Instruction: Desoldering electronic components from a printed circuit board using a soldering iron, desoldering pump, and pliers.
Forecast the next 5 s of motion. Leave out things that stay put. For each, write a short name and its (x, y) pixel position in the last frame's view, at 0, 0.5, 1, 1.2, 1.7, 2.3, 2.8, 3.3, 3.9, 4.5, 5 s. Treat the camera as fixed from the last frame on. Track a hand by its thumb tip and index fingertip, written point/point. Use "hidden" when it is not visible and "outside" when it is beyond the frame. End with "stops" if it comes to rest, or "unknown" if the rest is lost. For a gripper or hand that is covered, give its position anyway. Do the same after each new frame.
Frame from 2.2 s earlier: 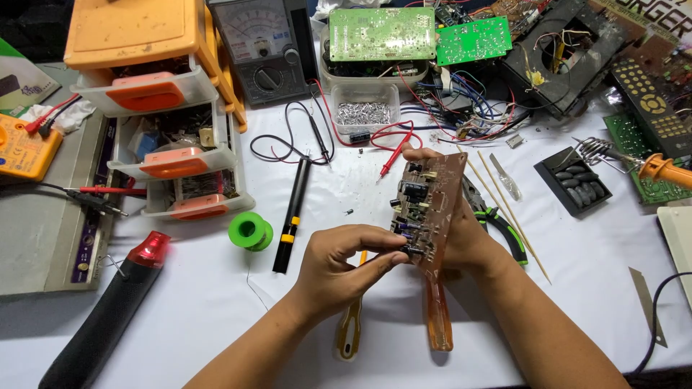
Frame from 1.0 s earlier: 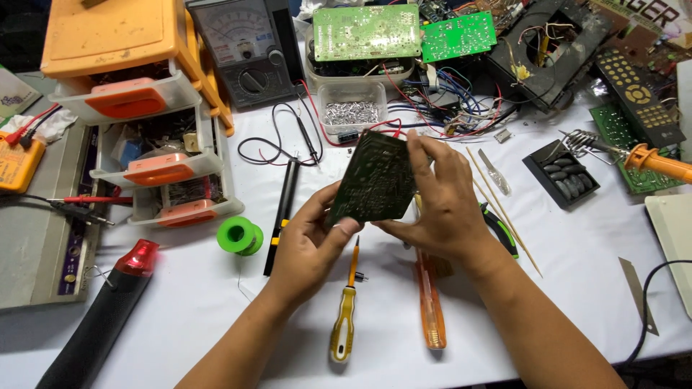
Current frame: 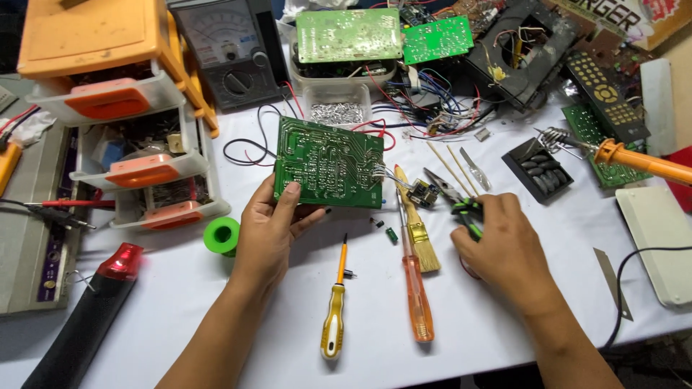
green circuit board with brown component side: (330, 164) (330, 171) (333, 174) (335, 173) (339, 172) (342, 174) (338, 169) (338, 169) (346, 173) stops
green and black needle-nose pliers: (461, 204) (417, 183) (388, 185) (382, 185) (377, 188) (381, 190) (384, 189) (376, 191) (372, 193) stops
left hand: (294, 185)/(300, 169) (297, 190)/(303, 174) (305, 193)/(307, 179) (308, 196)/(309, 179) (313, 200)/(313, 181) (317, 200)/(318, 182) (313, 197)/(312, 178) stops
right hand: (461, 229)/(478, 204) (438, 193)/(436, 154) (413, 184)/(401, 163) (408, 185)/(396, 165) (407, 187)/(396, 171) (400, 189)/(400, 180) (409, 189)/(404, 171) (400, 190)/(398, 174) (397, 193)/(397, 177) stops

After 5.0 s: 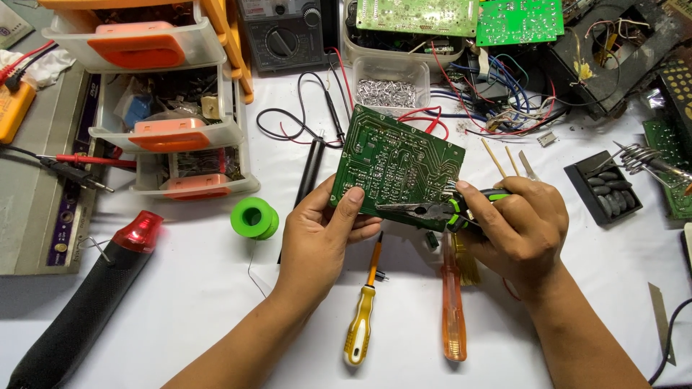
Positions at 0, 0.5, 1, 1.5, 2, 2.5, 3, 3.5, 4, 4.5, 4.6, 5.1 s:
green circuit board with brown component side: (398, 169) (399, 170) (395, 172) (409, 180) (411, 182) (394, 183) (389, 188) (393, 182) (394, 185) (395, 184) (391, 179) (378, 170)
green and black needle-nose pliers: (450, 211) (450, 214) (467, 204) (504, 189) (505, 195) (498, 193) (437, 247) (443, 243) (447, 252) (453, 246) (468, 235) (472, 202)
left hand: (357, 191)/(361, 175) (362, 193)/(364, 174) (348, 185)/(359, 170) (363, 196)/(370, 176) (362, 193)/(370, 182) (355, 185)/(358, 179) (358, 184)/(356, 186) (388, 218)/(361, 183) (384, 216)/(357, 166) (389, 215)/(381, 201) (385, 211)/(381, 204) (375, 202)/(385, 209)
right hand: (456, 202)/(461, 186) (448, 209)/(458, 199) (463, 203)/(472, 181) (474, 192)/(489, 180) (477, 193)/(494, 181) (477, 183)/(504, 175) (442, 233)/(435, 220) (447, 225)/(443, 215) (440, 241)/(442, 223) (443, 235)/(450, 216) (456, 218)/(468, 199) (479, 198)/(472, 180)

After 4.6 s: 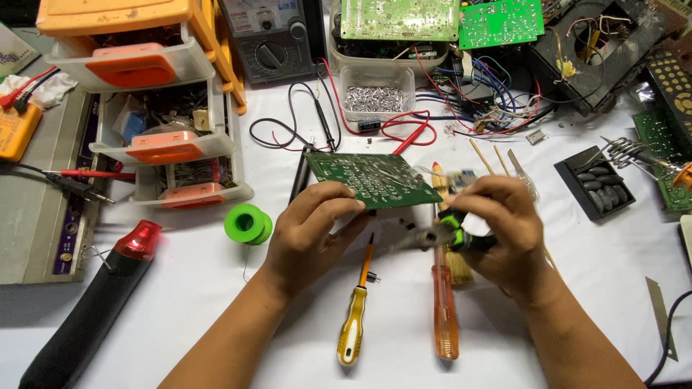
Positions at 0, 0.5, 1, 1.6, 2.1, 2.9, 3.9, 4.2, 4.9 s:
green circuit board with brown component side: (372, 180) (359, 172) (360, 172) (357, 172) (363, 171) (384, 190) (391, 196) stops
green and black needle-nose pliers: (450, 232) (456, 199) (450, 205) (446, 209) (454, 209) (454, 216) (466, 217) (456, 219) (456, 220)
left hand: (369, 211)/(362, 204) (358, 203)/(366, 209) (354, 221)/(366, 222) (361, 223)/(366, 226) (361, 220)/(372, 231) (365, 243)/(371, 245) stops
right hand: (438, 216)/(448, 197) (462, 196)/(452, 179) (467, 201)/(447, 184) (456, 205)/(443, 192) (460, 198)/(446, 190) (455, 200)/(450, 196) (472, 209)/(463, 194) (465, 209)/(455, 196) (465, 218)/(451, 195)

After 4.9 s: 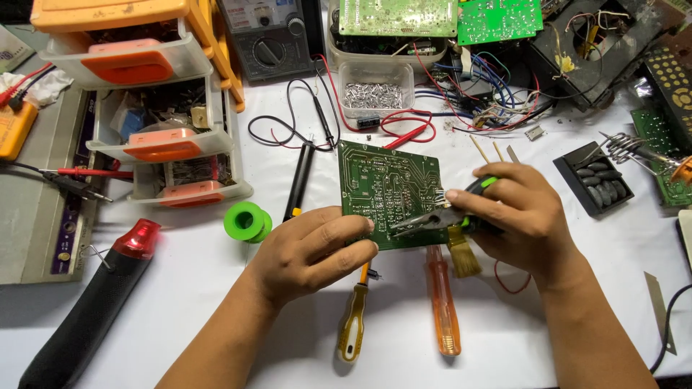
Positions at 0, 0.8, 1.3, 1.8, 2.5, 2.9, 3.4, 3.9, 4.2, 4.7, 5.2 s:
green circuit board with brown component side: (391, 194) (369, 176) (379, 180) (393, 194) (406, 185) (407, 190) (446, 167) (450, 159) (446, 160) (444, 160) (427, 173)
green and black needle-nose pliers: (458, 216) (508, 180) (506, 179) (551, 208) stops
small black capacitor: hidden hidden hidden hidden hidden hidden (381, 218) (402, 236) (405, 240) (405, 230) (405, 230)
left hand: (364, 241)/(369, 246) (348, 204)/(354, 217) (355, 212)/(358, 221) (370, 239)/(379, 248) (377, 230)/(380, 215) (376, 224)/(377, 224) (377, 220)/(381, 210) (392, 234)/(400, 228) (396, 237)/(402, 231) (369, 208)/(378, 185) (350, 197)/(367, 181)
right hand: (465, 215)/(451, 192) (498, 197)/(510, 166) (483, 190)/(494, 168) (404, 250)/(408, 158) (402, 243)/(437, 151) (406, 247)/(438, 159) (431, 230)/(489, 139) (434, 218)/(499, 133) (430, 219)/(493, 136) (431, 215)/(492, 137) (426, 219)/(455, 152)

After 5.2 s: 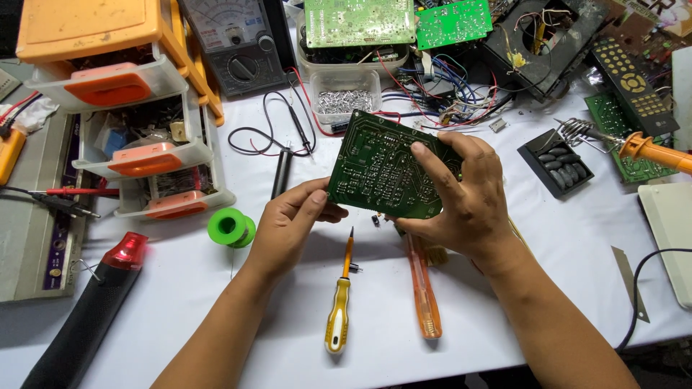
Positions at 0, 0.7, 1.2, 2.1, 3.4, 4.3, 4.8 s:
green circuit board with brown component side: (391, 166) (389, 168) (388, 171) (450, 117) (371, 184) (371, 177) (360, 187)
left hand: (322, 194)/(339, 179) (322, 197)/(336, 176) (318, 200)/(347, 176) (279, 175)/(241, 140) (352, 216)/(370, 217) (325, 221)/(322, 161) (322, 203)/(298, 155)
right hand: (397, 211)/(411, 144) (392, 212)/(408, 148) (390, 215)/(406, 150) (506, 159)/(444, 117) (377, 247)/(407, 145) (381, 218)/(386, 141) (372, 233)/(370, 152)

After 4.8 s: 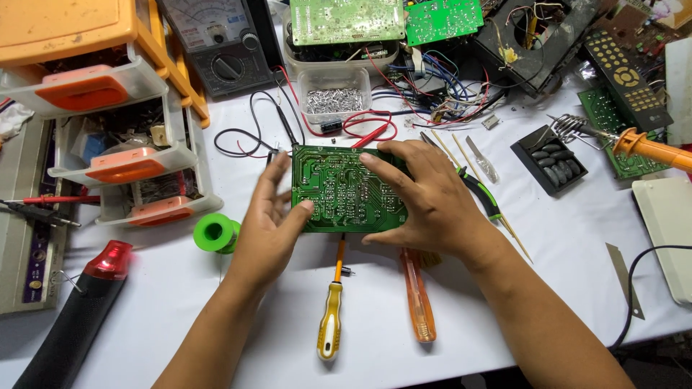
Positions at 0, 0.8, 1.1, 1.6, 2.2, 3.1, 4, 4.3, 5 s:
black and yellow desoldering pump: (271, 159) (271, 159) (271, 159) (271, 159) (271, 159) (256, 219) (192, 196) (208, 132) (230, 109)
orange soldering iron: (629, 142) (629, 142) (629, 142) (629, 142) (629, 142) hidden (496, 185) (477, 206) (448, 227)
left hand: (310, 208)/(285, 158) (284, 195)/(283, 159) (248, 182)/(240, 155) (231, 206)/(234, 175) (250, 241)/(274, 217) (268, 223)/(264, 190) (193, 198)/(220, 160) (231, 145)/(207, 108) (259, 115)/(257, 100)
right hand: (362, 237)/(357, 154) (359, 247)/(350, 154) (391, 160)/(410, 185) (480, 237)/(481, 204) outside unknown

